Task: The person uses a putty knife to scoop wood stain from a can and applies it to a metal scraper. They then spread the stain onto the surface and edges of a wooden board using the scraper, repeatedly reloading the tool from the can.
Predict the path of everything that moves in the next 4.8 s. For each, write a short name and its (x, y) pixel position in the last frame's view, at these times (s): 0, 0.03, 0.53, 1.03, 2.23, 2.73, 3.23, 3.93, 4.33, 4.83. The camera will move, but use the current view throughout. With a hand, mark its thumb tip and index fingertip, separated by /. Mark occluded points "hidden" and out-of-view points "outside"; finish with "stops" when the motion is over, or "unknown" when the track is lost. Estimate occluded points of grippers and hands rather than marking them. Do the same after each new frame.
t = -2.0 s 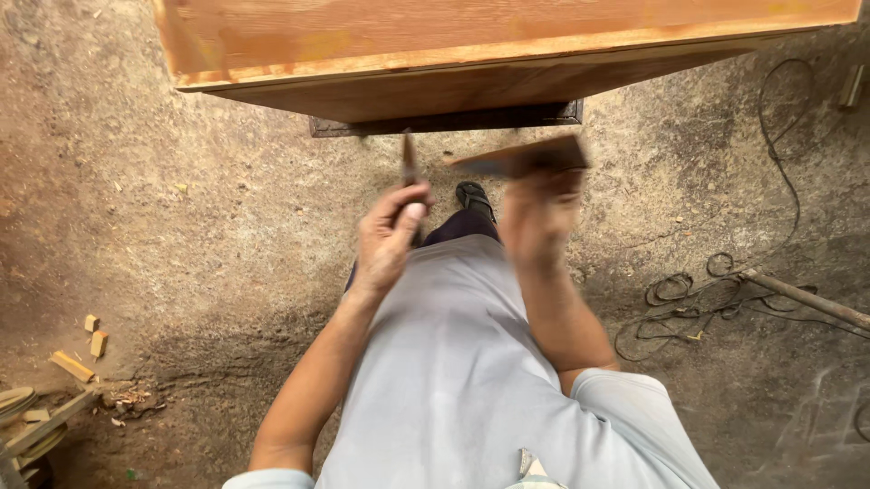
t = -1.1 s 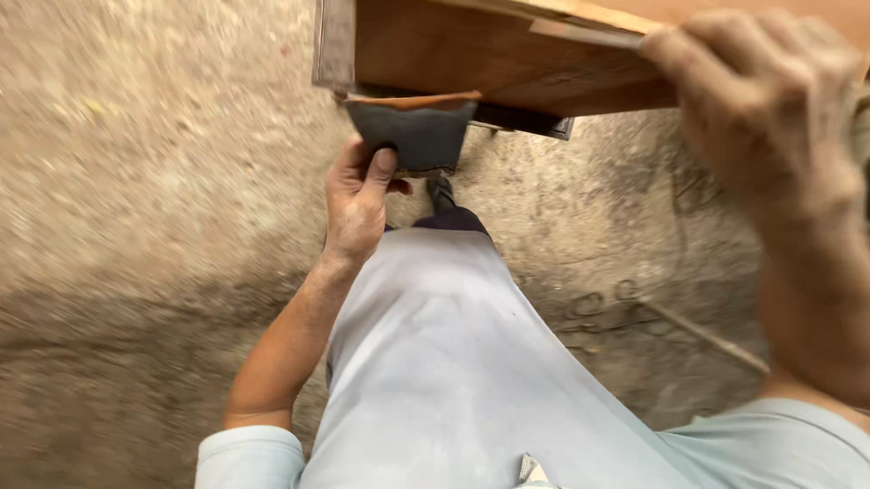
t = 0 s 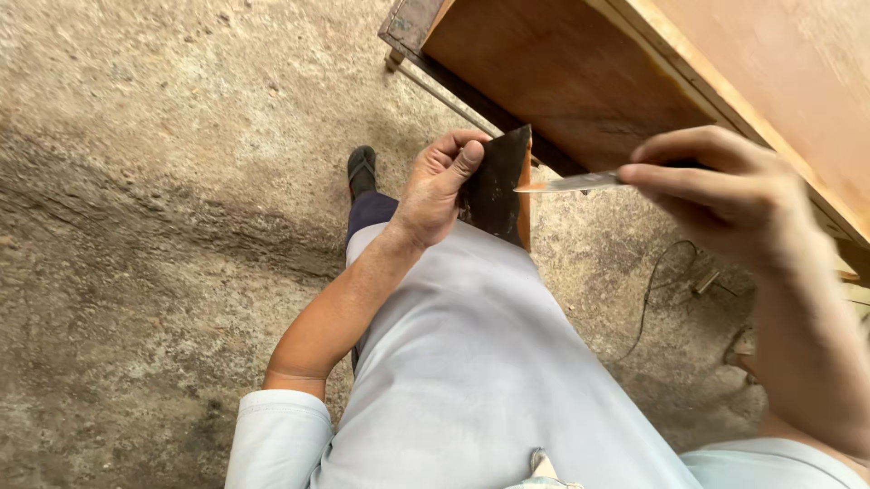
wide metal scraper: (500, 186) (504, 188) (488, 181) (438, 175) (531, 188) (538, 191) (535, 187) (542, 192) (601, 237) (625, 290)
narrow putty knife with black handle: (612, 177) (606, 175) (695, 29) hidden (830, 159) (826, 174) (835, 172) (714, 208) (661, 224) (656, 273)
left hand: (472, 148)/(487, 143) (478, 147)/(492, 143) (460, 141)/(477, 134) (409, 138)/(421, 133) (521, 151)/(526, 147) (526, 153)/(533, 149) (523, 149)/(529, 147) (532, 151)/(535, 149) (601, 192)/(607, 193) (600, 266)/(607, 257)
right hand: (644, 187)/(636, 176) (633, 190)/(626, 180) (728, 56)/(731, 40) outside (859, 188)/(855, 164) (837, 199)/(851, 192) (862, 192)/(857, 181) (863, 231)/outside (664, 236)/(677, 230) (606, 276)/(609, 262)

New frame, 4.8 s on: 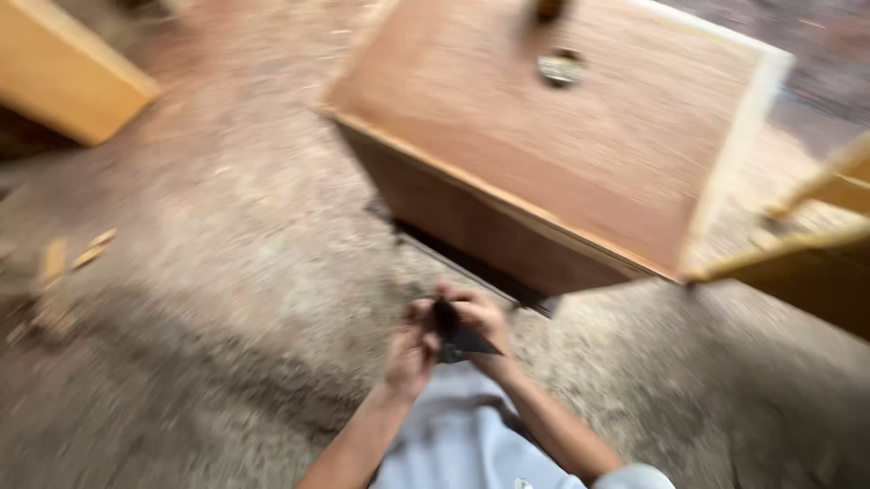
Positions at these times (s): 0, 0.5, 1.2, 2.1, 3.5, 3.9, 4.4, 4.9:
wide metal scraper: (462, 337) (561, 389) (807, 74) outside (806, 119) (741, 122) (769, 142) (791, 134)
narrow putty knife with black handle: (486, 319) (505, 367) (454, 395) (456, 370) (453, 351) (461, 355) (462, 342) (447, 353)
left hand: (423, 307)/(431, 300) (505, 382)/(515, 378) (462, 368)/(453, 375) (463, 353)/(457, 360) (466, 338)/(457, 340) (471, 340)/(463, 343) (474, 329)/(466, 331) (461, 340)/(452, 344)
right hand: (449, 326)/(446, 312) (588, 403)/(580, 386) (816, 84)/(823, 72) outside (810, 138)/(824, 115) (714, 155)/(731, 131) (748, 156)/(768, 140) (786, 139)/(789, 136)

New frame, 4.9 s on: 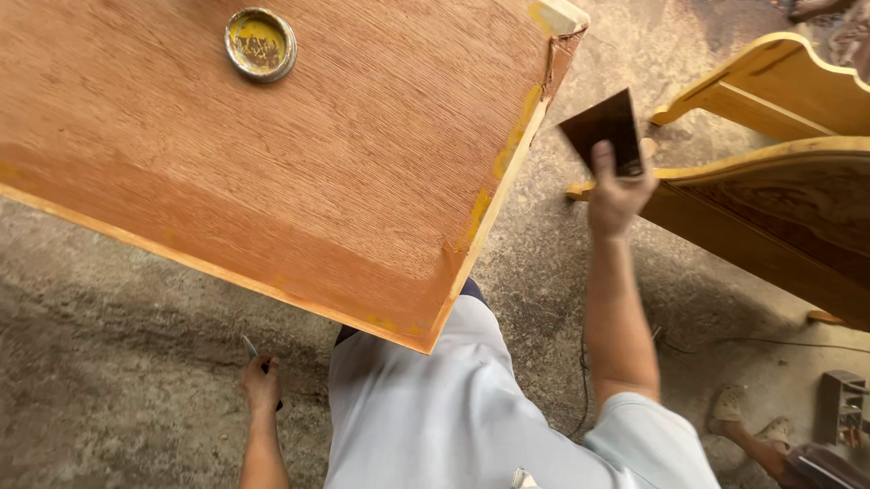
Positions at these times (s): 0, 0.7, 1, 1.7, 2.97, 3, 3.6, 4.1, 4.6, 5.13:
wide metal scraper: (606, 133) (551, 64) (564, 54) (515, 110) hidden hidden (505, 282) (595, 86) (574, 74) (502, 192)
narrow putty knife with black handle: (262, 364) (272, 349) (265, 351) (265, 344) (271, 355) (272, 356) (257, 338) (253, 383) (291, 412) (304, 422)
left hand: (277, 348)/(272, 348) (284, 337)/(281, 337) (278, 336)/(275, 338) (278, 333)/(275, 335) (283, 342)/(280, 343) (284, 342)/(281, 343) (270, 326)/(271, 328) (268, 366)/(265, 367) (302, 389)/(297, 390) (313, 398)/(309, 400)
right hand: (600, 140)/(604, 136) (592, 97)/(559, 86) (587, 54)/(544, 38) (547, 137)/(515, 122) (580, 86)/(556, 81) (580, 86)/(556, 81) (510, 287)/(486, 272) (613, 85)/(618, 68) (591, 45)/(583, 29) (520, 177)/(517, 162)

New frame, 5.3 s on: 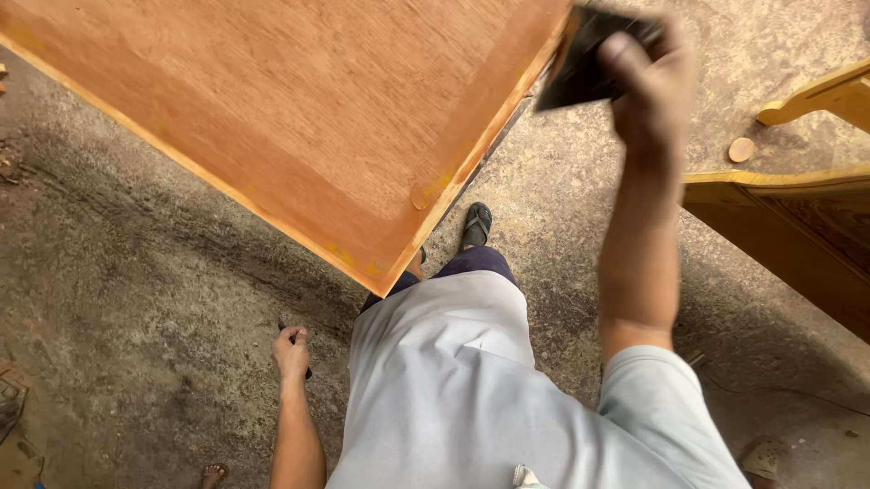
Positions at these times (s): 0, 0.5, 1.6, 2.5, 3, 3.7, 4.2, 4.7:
wide metal scraper: (587, 60) (536, 153) (486, 98) (533, 204) (397, 347) (649, 205) (634, 3) outside
narrow putty knife with black handle: (292, 341) (283, 326) (271, 282) (264, 273) (261, 271) (277, 310) (403, 336) hidden
left hand: (303, 324)/(301, 323) (291, 310)/(293, 310) (282, 271)/(286, 270) (276, 264)/(280, 262) (272, 262)/(277, 255) (289, 284)/(291, 272) (412, 326)/(414, 312) (401, 253)/(392, 241)
right hand: (607, 55)/(613, 27) (545, 137)/(560, 116) (501, 118)/(459, 87) (536, 218)/(534, 191) (410, 344)/(397, 329) (653, 219)/(661, 197) (627, 41)/(631, 10) outside

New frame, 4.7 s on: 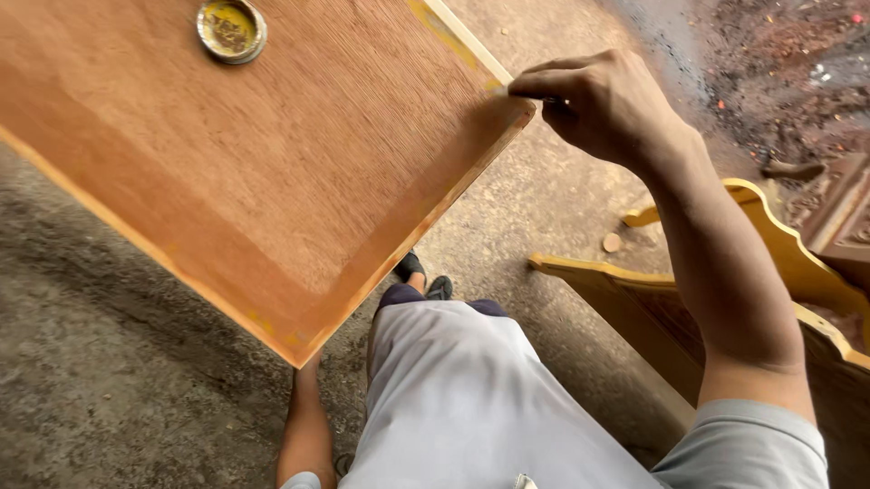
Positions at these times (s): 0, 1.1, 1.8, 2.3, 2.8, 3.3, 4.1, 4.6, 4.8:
wide metal scraper: (523, 92) (638, 73) outside outside outside (67, 41) outside outside outside
narrow putty knife with black handle: hidden (345, 349) (336, 432) (335, 221) (532, 309) (569, 132) outside outside outside
left hand: (315, 307)/(307, 293) (345, 328)/(346, 326) (364, 393)/(340, 391) (379, 198)/(344, 195) (542, 275)/(514, 289) (566, 98)/(538, 117) outside outside outside
right hand: (549, 95)/(514, 92) (653, 68)/(650, 64) outside outside outside (39, 14)/(12, 38) outside outside outside

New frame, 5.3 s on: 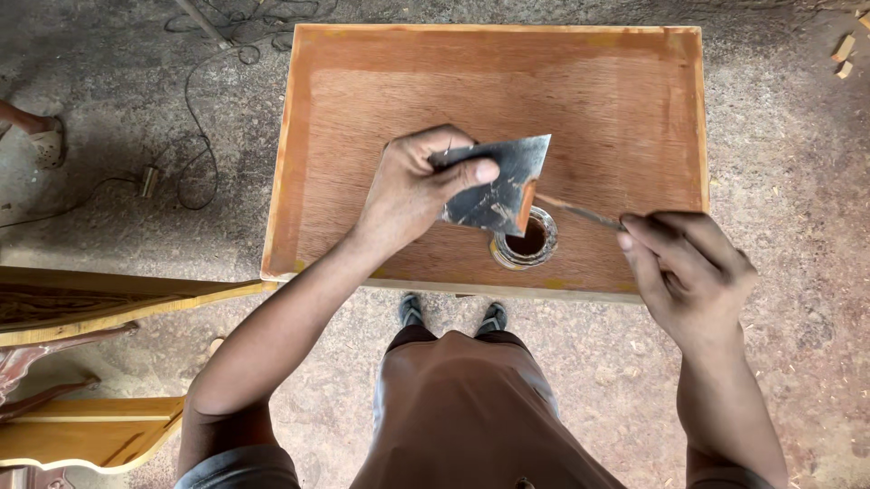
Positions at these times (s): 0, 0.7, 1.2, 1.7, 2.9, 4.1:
wide metal scraper: (495, 183) (509, 164) (476, 193) (476, 192) (495, 178) (416, 217)
narrow putty knife with black handle: (612, 224) (578, 247) (604, 272) (589, 230) (605, 269) (636, 271)
left hand: (493, 173)/(488, 171) (513, 122)/(497, 136) (475, 140)/(468, 168) (478, 149)/(475, 159) (500, 161)/(494, 142) (394, 222)/(400, 219)
right hand: (627, 235)/(636, 224) (597, 254)/(598, 239) (611, 269)/(590, 254) (605, 243)/(600, 221) (608, 280)/(614, 268) (633, 286)/(642, 269)

